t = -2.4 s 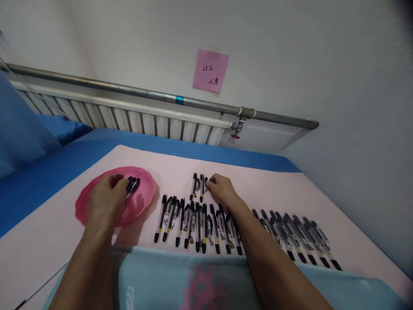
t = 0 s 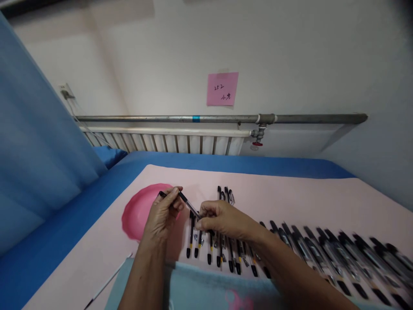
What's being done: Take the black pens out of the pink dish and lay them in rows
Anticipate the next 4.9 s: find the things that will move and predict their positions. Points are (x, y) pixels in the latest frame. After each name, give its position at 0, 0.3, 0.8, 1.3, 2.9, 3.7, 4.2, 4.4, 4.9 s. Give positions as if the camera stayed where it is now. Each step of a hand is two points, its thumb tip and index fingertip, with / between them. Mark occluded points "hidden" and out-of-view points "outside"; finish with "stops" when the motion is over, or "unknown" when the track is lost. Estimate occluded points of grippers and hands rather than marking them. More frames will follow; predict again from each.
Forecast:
black pen: (193, 210) (192, 210) (191, 208) (192, 208) (238, 196) (236, 202) stops
clear and black pen cap: (163, 195) (158, 194) (156, 195) (159, 195) hidden (147, 199) (162, 197) (177, 198) (183, 201)
thin pen refill: hidden hidden hidden hidden hidden (176, 195) (192, 200) (205, 205) (234, 196)
right hand: (198, 224)/(203, 224) (198, 217)/(198, 221) (198, 207)/(195, 209) (197, 208)/(196, 214) (241, 202)/(240, 202) (239, 205)/(237, 204) (236, 197)/(235, 199) (218, 205)/(214, 209) (235, 199)/(231, 197)

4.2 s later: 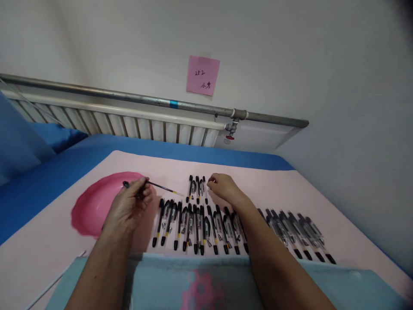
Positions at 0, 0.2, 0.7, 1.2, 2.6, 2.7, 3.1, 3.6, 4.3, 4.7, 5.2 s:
clear and black pen cap: (127, 185) (145, 186) (152, 189) (161, 193) (150, 187) (151, 187) (154, 187) (167, 189) (214, 178) (210, 183) (209, 185)
thin pen refill: (163, 188) (175, 192) (204, 184) (208, 188) (208, 188) (208, 188) (208, 188) hidden hidden hidden hidden
left hand: (146, 180)/(147, 180) (164, 183)/(164, 183) (167, 183)/(170, 182) (174, 188)/(178, 188) (168, 183)/(168, 183) (168, 183)/(169, 184) (172, 185)/(171, 186) (178, 182)/(185, 181) (139, 178)/(139, 178) (121, 187)/(118, 189) (118, 188)/(115, 192)
right hand: (206, 185)/(205, 187) (189, 192)/(185, 196) (206, 187)/(202, 185) (209, 190)/(208, 188) (215, 191)/(211, 191) (214, 191)/(210, 191) (214, 189)/(210, 190) (180, 194)/(173, 193) (216, 179)/(213, 181) (211, 181)/(210, 181) (212, 179)/(205, 177)

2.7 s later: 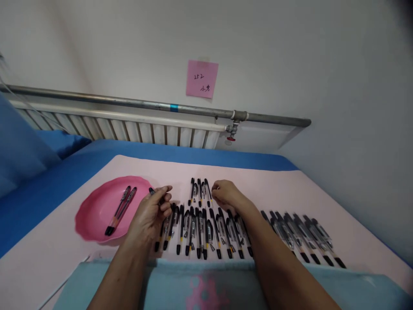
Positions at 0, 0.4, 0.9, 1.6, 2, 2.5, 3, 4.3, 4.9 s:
black pen: (118, 209) (118, 209) (118, 209) (118, 209) (118, 209) (118, 209) (118, 209) (179, 189) (187, 220)
clear and black pen cap: (152, 191) (155, 191) (168, 193) (215, 181) (211, 185) stops
left hand: (170, 187)/(170, 187) (173, 188)/(173, 189) (179, 186)/(186, 185) (141, 182)/(141, 182) (123, 191)/(121, 193) (120, 192)/(118, 196) (109, 194)/(108, 195) (180, 193)/(180, 188) (150, 184)/(148, 184)
right hand: (216, 194)/(212, 194) (216, 192)/(212, 193) (181, 198)/(174, 197) (217, 182)/(214, 183) (213, 184)/(212, 184) (213, 181)/(207, 180) (211, 180)/(204, 180) (185, 203)/(179, 202) (190, 233)/(192, 245)

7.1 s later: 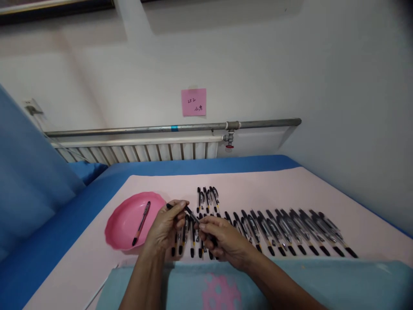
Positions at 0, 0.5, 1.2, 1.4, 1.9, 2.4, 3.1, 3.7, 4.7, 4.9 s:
black pen: (201, 226) (226, 193) (221, 198) stops
clear and black pen cap: (170, 206) (140, 208) (171, 207) (174, 207) (173, 208) (187, 218) (192, 217) (186, 215) (197, 209) (218, 192)
thin pen refill: hidden (166, 206) (194, 214) (200, 218) (211, 193) (223, 194) (218, 192) hidden hidden hidden
left hand: (186, 201)/(186, 202) (153, 197)/(152, 197) (185, 200)/(185, 201) (187, 201)/(187, 202) (185, 202)/(187, 199) (193, 205)/(197, 204) (194, 204)/(198, 201) (195, 203)/(197, 202) (196, 199)/(201, 194) (182, 197)/(181, 192)
right hand: (198, 226)/(199, 229) (226, 196)/(223, 194) (221, 195)/(221, 194) (223, 192)/(221, 194) (216, 201)/(213, 201) (225, 197)/(223, 196) (201, 213)/(195, 214) (214, 200)/(209, 200) (201, 214)/(196, 214) (218, 195)/(216, 195)

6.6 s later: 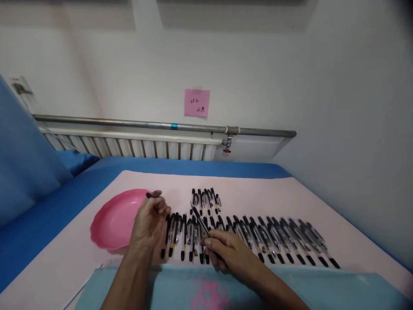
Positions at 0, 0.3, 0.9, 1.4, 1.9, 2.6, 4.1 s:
black pen: (205, 231) (207, 234) (206, 229) (206, 231) (206, 229) (208, 232) (222, 202)
clear and black pen cap: (150, 195) (177, 206) (173, 206) (172, 206) (172, 205) (177, 208) (175, 209)
left hand: (164, 197)/(162, 193) (194, 204)/(197, 202) (189, 202)/(191, 200) (189, 202)/(190, 200) (189, 202)/(190, 200) (193, 204)/(191, 204) (189, 206)/(188, 205)
right hand: (204, 239)/(211, 253) (208, 243)/(209, 255) (210, 235)/(212, 237) (211, 229)/(206, 236) (211, 234)/(210, 234) (211, 233)/(211, 235) (226, 199)/(223, 202)

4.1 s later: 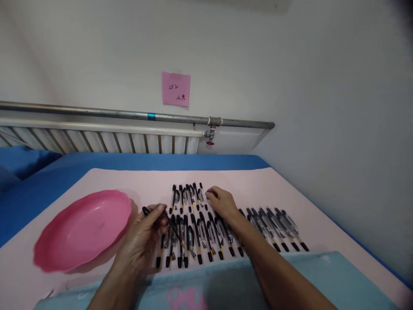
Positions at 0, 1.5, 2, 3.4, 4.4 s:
clear and black pen cap: (146, 212) (160, 223) (159, 224) (158, 220) (167, 217)
thin pen refill: (176, 231) (206, 193) (206, 195) (206, 195) hidden
left hand: (163, 207)/(163, 206) (168, 210)/(173, 207) (167, 209)/(172, 208) (168, 209)/(172, 205) (167, 205)/(175, 203)
right hand: (206, 194)/(204, 198) (211, 196)/(208, 197) (210, 200)/(205, 198) (216, 196)/(212, 197) (203, 195)/(199, 198)

